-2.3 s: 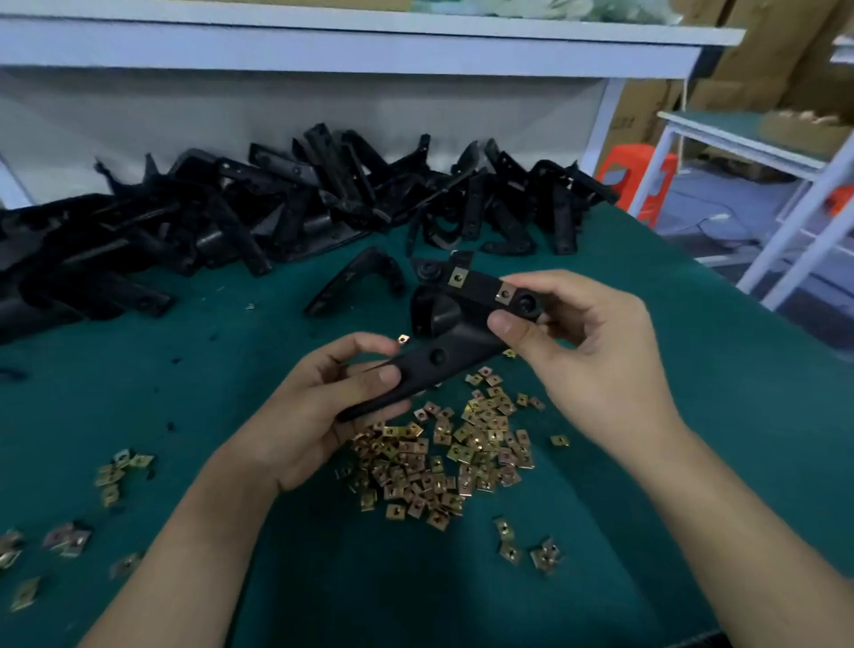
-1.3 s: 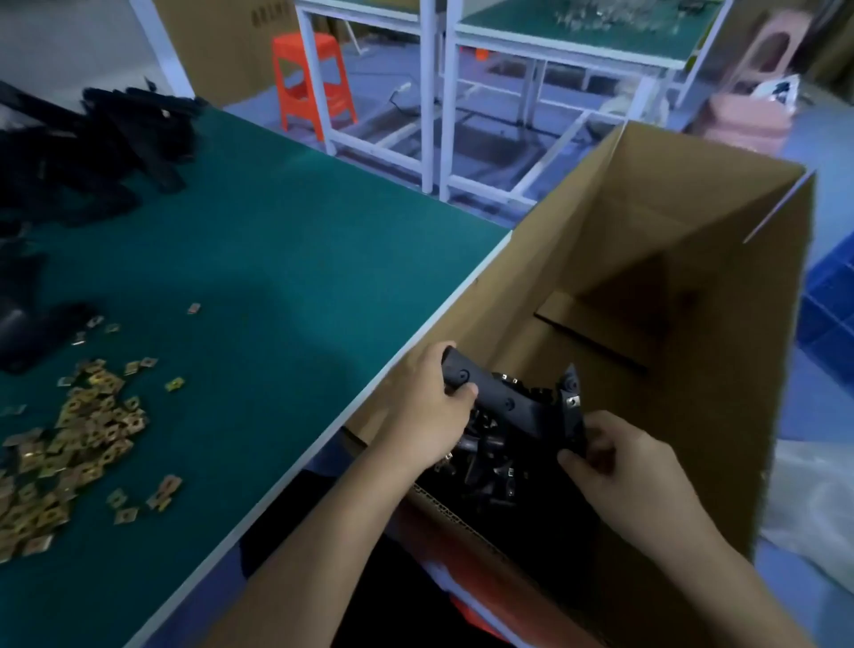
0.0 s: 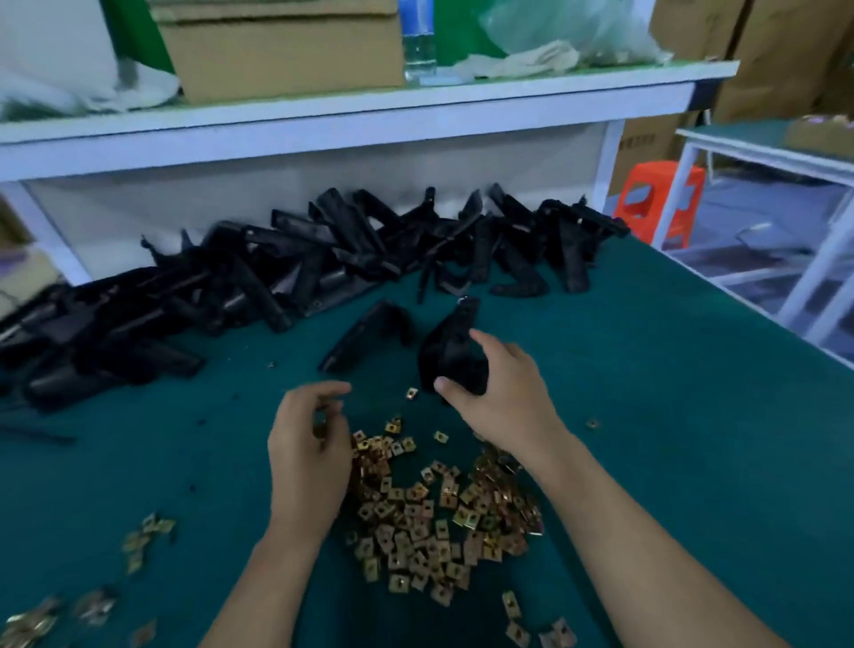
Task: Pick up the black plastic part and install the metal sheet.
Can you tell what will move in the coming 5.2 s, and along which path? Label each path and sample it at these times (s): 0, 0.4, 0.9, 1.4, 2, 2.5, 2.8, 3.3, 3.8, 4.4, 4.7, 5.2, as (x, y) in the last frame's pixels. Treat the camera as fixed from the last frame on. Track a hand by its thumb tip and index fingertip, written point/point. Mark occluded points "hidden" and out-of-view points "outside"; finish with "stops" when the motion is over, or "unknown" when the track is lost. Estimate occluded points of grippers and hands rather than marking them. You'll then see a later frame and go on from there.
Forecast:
black plastic bracket: (460, 341) (454, 330) (415, 371) (420, 375) (447, 374) (452, 378) (383, 425) (327, 453) (330, 468) (331, 461) (329, 453) (322, 448)
left hand: (336, 413)/(351, 394) (323, 403)/(333, 394) (350, 392)/(347, 375) (401, 419)/(367, 370) (391, 416)/(378, 376) (381, 425)/(376, 381) (348, 379)/(358, 367) (337, 397)/(350, 377) (354, 413)/(368, 386) (353, 406)/(363, 384) (346, 395)/(352, 379) (338, 389)/(343, 379)
right hand: (436, 375)/(470, 329) (447, 358)/(470, 312) (463, 377)/(429, 359) (480, 363)/(448, 331) (474, 373)/(480, 311) (488, 353)/(472, 315) (426, 408)/(396, 355) (414, 499)/(401, 465) (422, 444)/(403, 454) (414, 463)/(402, 448) (399, 457)/(397, 445) (398, 453)/(388, 432)

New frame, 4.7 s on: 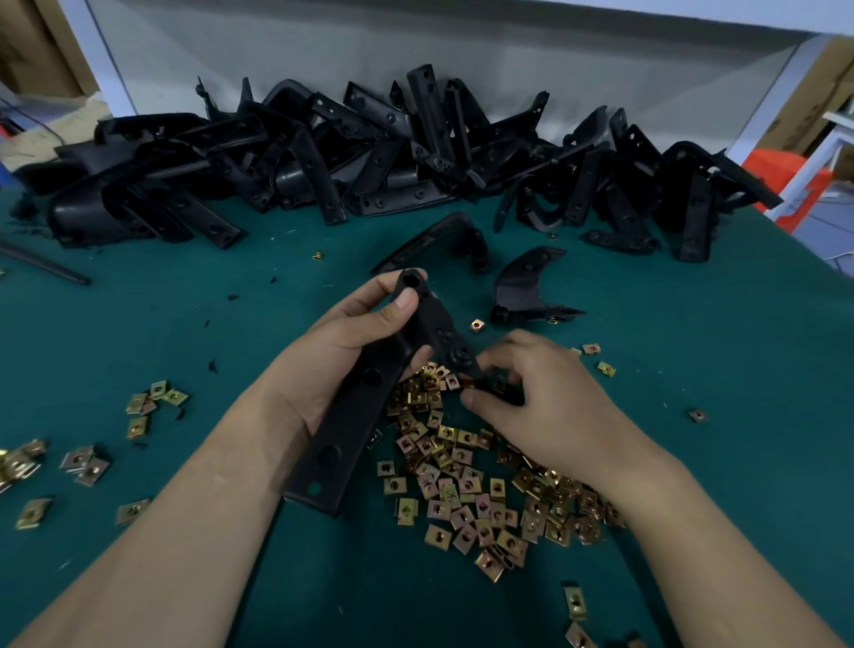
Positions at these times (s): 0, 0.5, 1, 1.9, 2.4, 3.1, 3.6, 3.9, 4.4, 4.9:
black plastic bracket: (382, 365) (375, 357) (380, 364) (397, 395) (399, 403) (382, 367) (386, 376) stops
brass metal clip: hidden hidden (469, 380) (477, 330) (476, 341) (431, 297) (442, 308) (447, 314) stops
brass metal clip: hidden hidden hidden hidden hidden hidden (484, 424) (493, 349) (473, 351) (478, 357)
left hand: (418, 299)/(427, 283) (410, 290)/(419, 279) (416, 296)/(422, 287) (446, 335)/(472, 310) (459, 342)/(476, 321) (417, 306)/(436, 283) (426, 312)/(445, 296) (430, 315)/(453, 296) stops
right hand: (457, 393)/(456, 379) (457, 389)/(448, 362) (464, 382)/(460, 376) (489, 334)/(471, 340) (479, 335)/(480, 364) (502, 396)/(492, 401) (484, 451)/(491, 441) (512, 362)/(496, 340) (494, 362)/(478, 332) (492, 358)/(479, 335)

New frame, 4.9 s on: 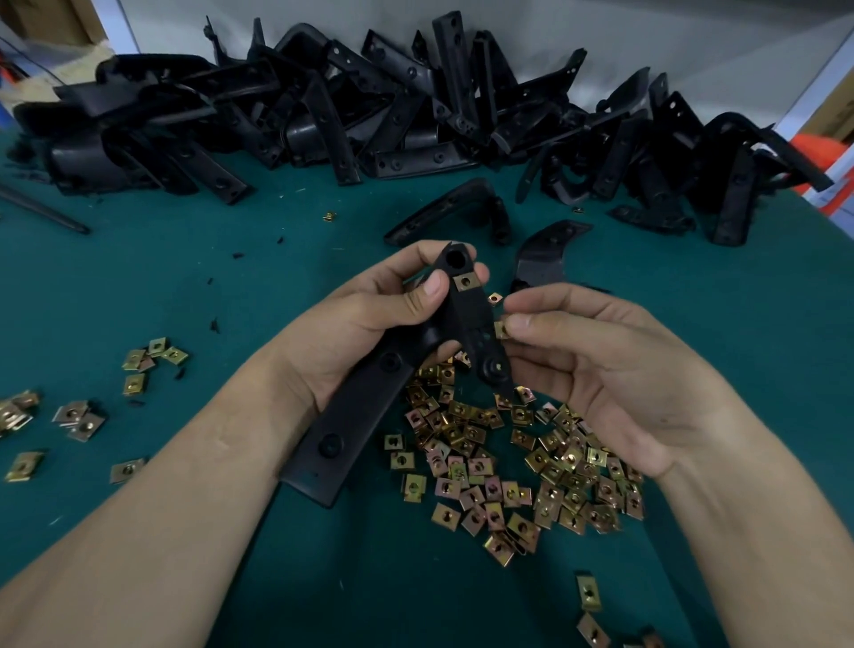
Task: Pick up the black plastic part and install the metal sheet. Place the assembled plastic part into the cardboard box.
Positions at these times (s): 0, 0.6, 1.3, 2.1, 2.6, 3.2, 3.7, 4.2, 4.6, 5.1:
black plastic bracket: (400, 351) (400, 350) (421, 321) hidden outside hidden hidden hidden hidden hidden
black plastic bracket: (542, 255) (542, 255) (542, 255) (542, 255) (542, 255) (542, 255) (541, 260) (551, 232) (462, 292) (357, 320)
brass metal clip: (466, 282) (465, 281) (450, 236) hidden outside hidden hidden hidden hidden hidden
brass metal clip: (502, 329) (478, 334) (491, 271) hidden outside hidden hidden hidden hidden hidden
left hand: (451, 284)/(472, 259) (448, 280)/(464, 261) (443, 240)/(461, 220) outside outside (628, 417)/(694, 413) (374, 271)/(390, 268) (368, 258)/(386, 253) (358, 217)/(381, 223) (394, 224)/(420, 230)
right hand: (518, 330)/(504, 305) (490, 329)/(476, 316) (483, 290)/(484, 269) unknown

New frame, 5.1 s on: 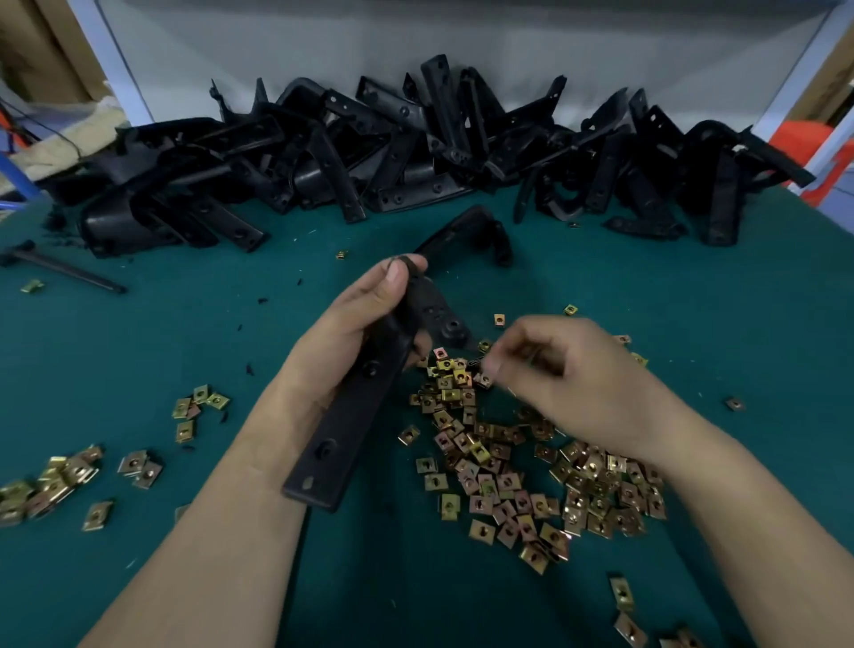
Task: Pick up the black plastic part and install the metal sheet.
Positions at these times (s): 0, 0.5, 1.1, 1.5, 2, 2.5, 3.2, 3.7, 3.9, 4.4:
black plastic bracket: (380, 354) (380, 355) (413, 393) (417, 396) (419, 401) (422, 401) (418, 382) (400, 350) stops
brass metal clip: hidden hidden (506, 316) (501, 321) (496, 327) (490, 331) (468, 315) (435, 278) (431, 271) (443, 278)
left hand: (410, 269)/(433, 270) (412, 266)/(435, 264) (453, 318)/(483, 297) (456, 326)/(485, 302) (463, 336)/(487, 310) (465, 335)/(485, 310) (453, 316)/(467, 296) (420, 278)/(435, 258) (417, 272)/(431, 251) (429, 277)/(444, 261)
right hand: (480, 360)/(486, 375) (469, 426)/(450, 413) (514, 334)/(498, 306) (513, 314)/(495, 308) (501, 333)/(496, 327) (495, 333)/(502, 336) (484, 323)/(462, 324) (607, 451)/(577, 387) (590, 409)/(581, 380) (582, 398)/(566, 381)

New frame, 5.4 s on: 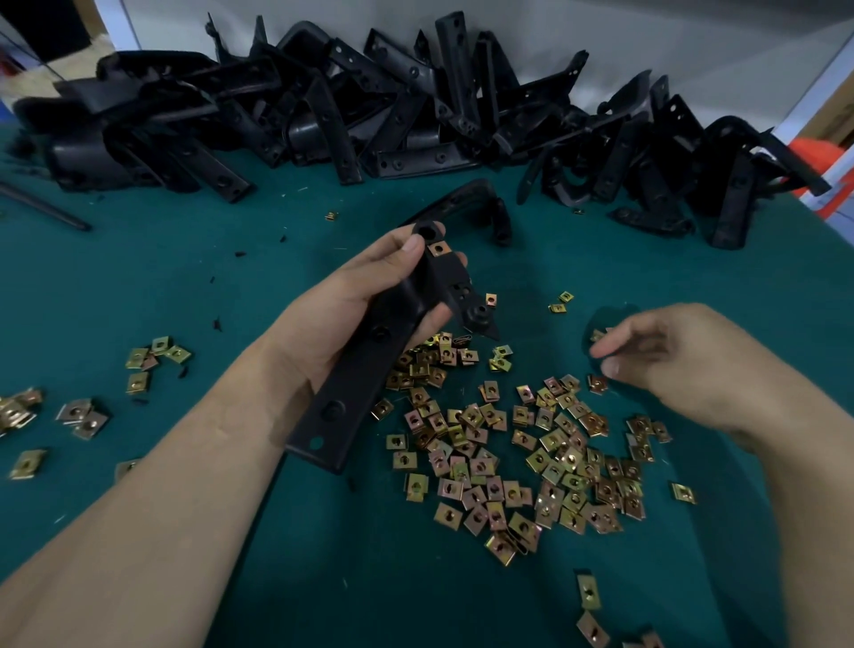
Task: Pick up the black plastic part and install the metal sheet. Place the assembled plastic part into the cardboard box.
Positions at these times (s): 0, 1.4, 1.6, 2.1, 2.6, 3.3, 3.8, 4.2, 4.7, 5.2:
black plastic bracket: (387, 321) (380, 348) (381, 348) (383, 354) (394, 332) (726, 488) hidden hidden hidden hidden
brass metal clip: (439, 249) (447, 261) (444, 258) (444, 262) (436, 242) (697, 325) outside outside hidden hidden
brass metal clip: hidden (480, 298) (477, 298) (462, 310) (471, 282) (820, 356) hidden hidden hidden hidden
left hand: (424, 241)/(444, 229) (449, 322)/(466, 252) (455, 321)/(465, 252) (451, 322)/(459, 254) (442, 281)/(451, 229) (703, 393)/(707, 328) unknown
right hand: (596, 366)/(587, 358) (500, 301)/(492, 298) (492, 301)/(486, 297) (479, 305)/(478, 323) (460, 316)/(477, 285) (826, 403)/outside unknown

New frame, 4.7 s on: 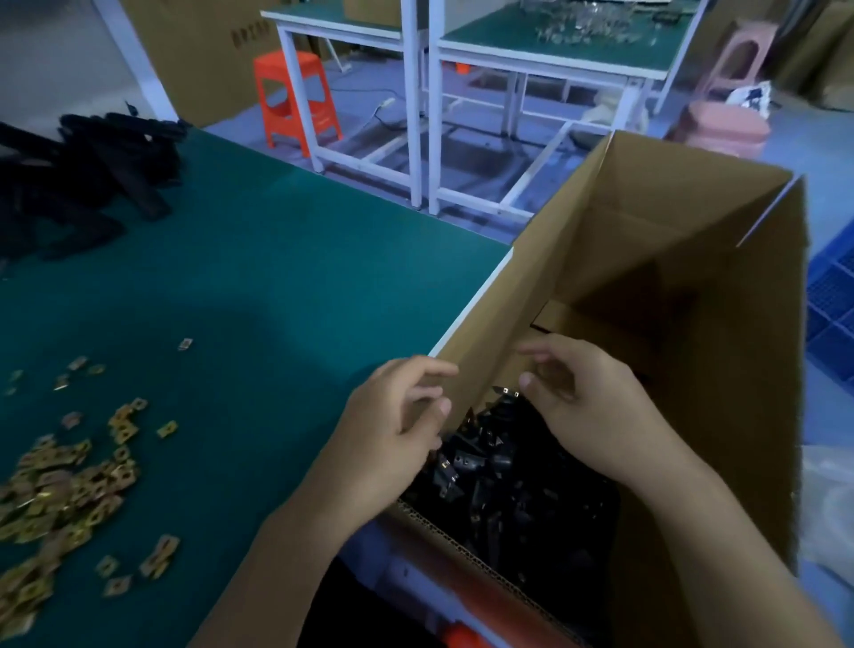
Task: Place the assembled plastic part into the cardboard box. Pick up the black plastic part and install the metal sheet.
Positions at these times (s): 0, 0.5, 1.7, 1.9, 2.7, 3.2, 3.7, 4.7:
left hand: (444, 397)/(464, 376) outside outside outside outside outside outside outside
right hand: (520, 374)/(509, 344) (131, 425)/(103, 371) outside outside outside outside outside outside

